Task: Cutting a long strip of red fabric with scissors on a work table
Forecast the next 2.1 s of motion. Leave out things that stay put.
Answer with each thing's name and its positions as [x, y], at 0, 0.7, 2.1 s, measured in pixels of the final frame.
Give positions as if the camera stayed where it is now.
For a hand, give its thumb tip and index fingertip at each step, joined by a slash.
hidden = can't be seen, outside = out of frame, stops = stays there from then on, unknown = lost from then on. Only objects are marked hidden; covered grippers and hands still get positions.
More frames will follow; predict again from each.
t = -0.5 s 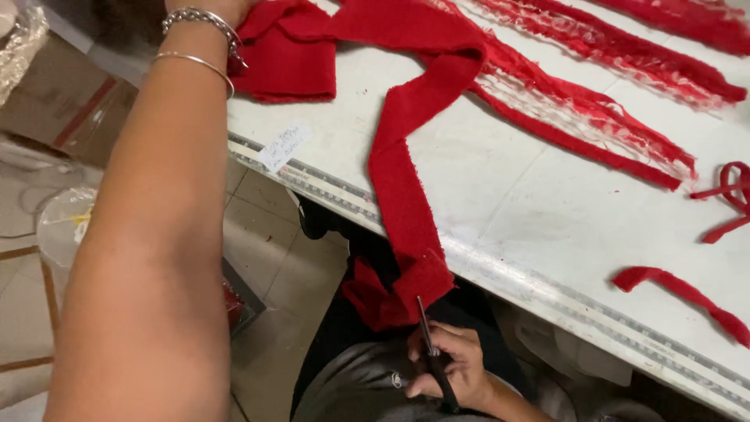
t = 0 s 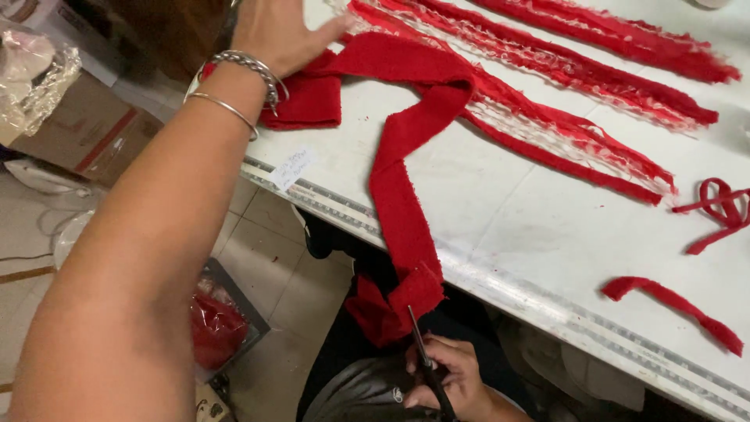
long wide red fabric strip: [420, 120] [406, 125] [380, 154]
black-handled scissors: [428, 367] [429, 374] [430, 389]
left hand: [350, 20]/outside [312, 40]/[328, 39] [390, 353]/[397, 304]
right hand: [404, 402]/[413, 371] [407, 415]/[413, 379] outside/[414, 391]

